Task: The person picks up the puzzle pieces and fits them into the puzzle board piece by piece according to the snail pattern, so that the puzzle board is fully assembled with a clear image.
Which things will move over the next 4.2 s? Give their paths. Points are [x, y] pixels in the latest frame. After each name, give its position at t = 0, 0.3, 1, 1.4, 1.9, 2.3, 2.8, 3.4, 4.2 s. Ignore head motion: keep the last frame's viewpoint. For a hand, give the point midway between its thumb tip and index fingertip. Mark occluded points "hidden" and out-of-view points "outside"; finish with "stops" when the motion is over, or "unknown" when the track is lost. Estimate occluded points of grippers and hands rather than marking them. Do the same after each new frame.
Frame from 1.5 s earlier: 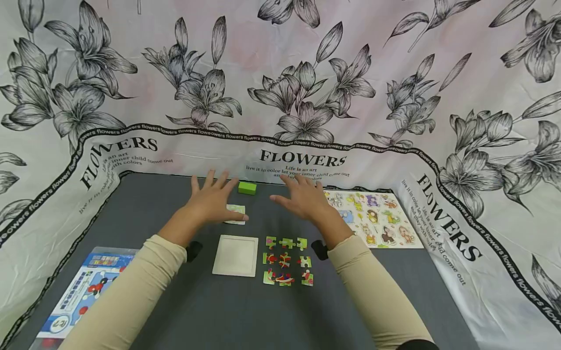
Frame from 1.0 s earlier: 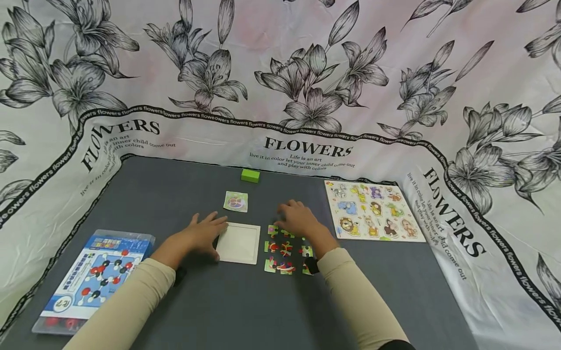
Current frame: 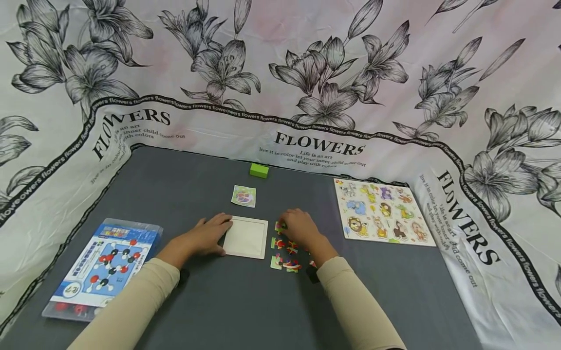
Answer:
green corner puzzle piece with pink spot: [278, 227] [274, 224] [236, 229] stops
green edge puzzle piece: [295, 230] [295, 230] [295, 230] [295, 230] [295, 230] [296, 230] [296, 230] [295, 229] [256, 226]
right hand: [283, 228] [278, 225] [242, 229] [241, 226] [242, 226] [268, 221] [302, 228] [302, 230] [264, 226]

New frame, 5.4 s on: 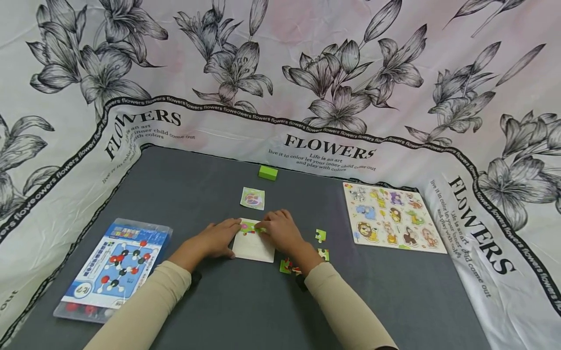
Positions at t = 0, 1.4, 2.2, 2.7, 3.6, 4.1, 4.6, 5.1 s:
green corner puzzle piece: [321, 235] [321, 232] [321, 236] [306, 231] [271, 231] stops
right hand: [262, 230] [320, 231] [325, 235] [310, 231] [274, 232] [272, 233] [274, 233] [286, 240]

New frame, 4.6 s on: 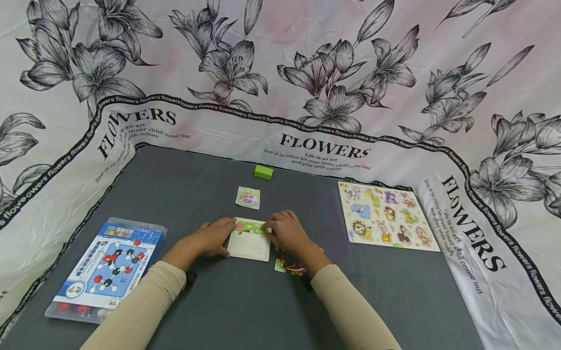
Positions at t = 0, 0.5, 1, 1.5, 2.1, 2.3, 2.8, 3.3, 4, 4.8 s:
green and red edge puzzle piece: [280, 246] [280, 246] [280, 246] [279, 243] [249, 240] [243, 239] [240, 237] stops
right hand: [269, 232] [281, 238] [284, 246] [283, 243] [255, 242] [248, 240] [244, 238] stops

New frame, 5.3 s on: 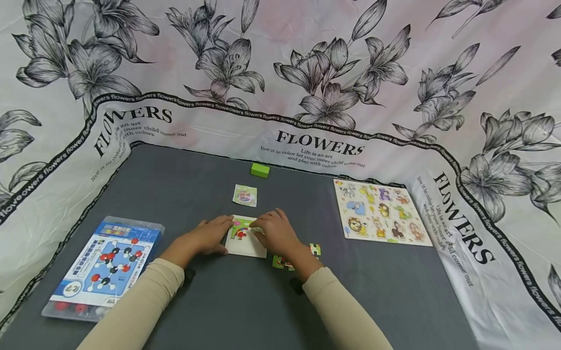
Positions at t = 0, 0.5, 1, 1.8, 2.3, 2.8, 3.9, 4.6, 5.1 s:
red and orange cross-shaped puzzle piece: [295, 242] [295, 241] [294, 246] [265, 239] [247, 235] stops
green, white and red edge puzzle piece: [315, 249] [315, 249] [315, 249] [315, 249] [315, 249] [315, 249] hidden [315, 247] [302, 242]
right hand: [257, 230] [293, 239] [298, 247] [272, 239] [254, 236] [253, 235] [276, 234] [318, 247] [307, 242]

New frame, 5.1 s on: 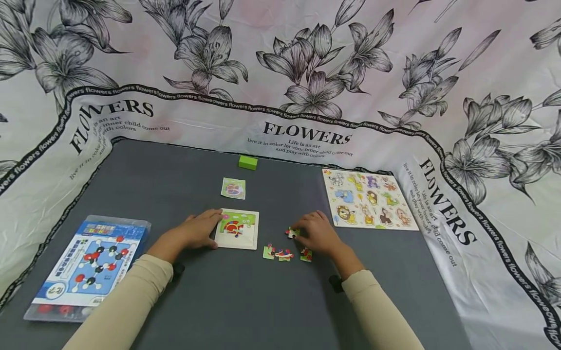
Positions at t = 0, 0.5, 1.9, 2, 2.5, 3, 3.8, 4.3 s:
green, white and red edge puzzle piece: [292, 233] [255, 231] [250, 230] stops
light green corner puzzle piece with red tip: [268, 252] [268, 252] [268, 252] [268, 252] [267, 251] [267, 251] [227, 239] [223, 238]
right hand: [297, 234] [262, 230] [256, 230] [257, 232] [269, 248] [270, 249] [234, 235] [229, 237]

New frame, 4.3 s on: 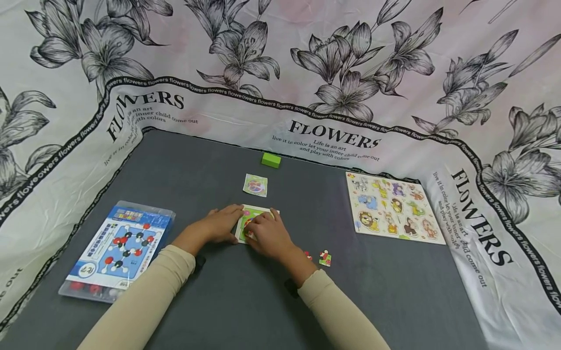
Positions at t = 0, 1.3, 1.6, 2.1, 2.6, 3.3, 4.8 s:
red striped edge puzzle piece: [308, 256] [308, 256] [308, 256] [306, 256] [304, 256] [295, 252] [258, 236]
right hand: [251, 234] [251, 236] [252, 236] [259, 235] [301, 252] [300, 251] [261, 238]

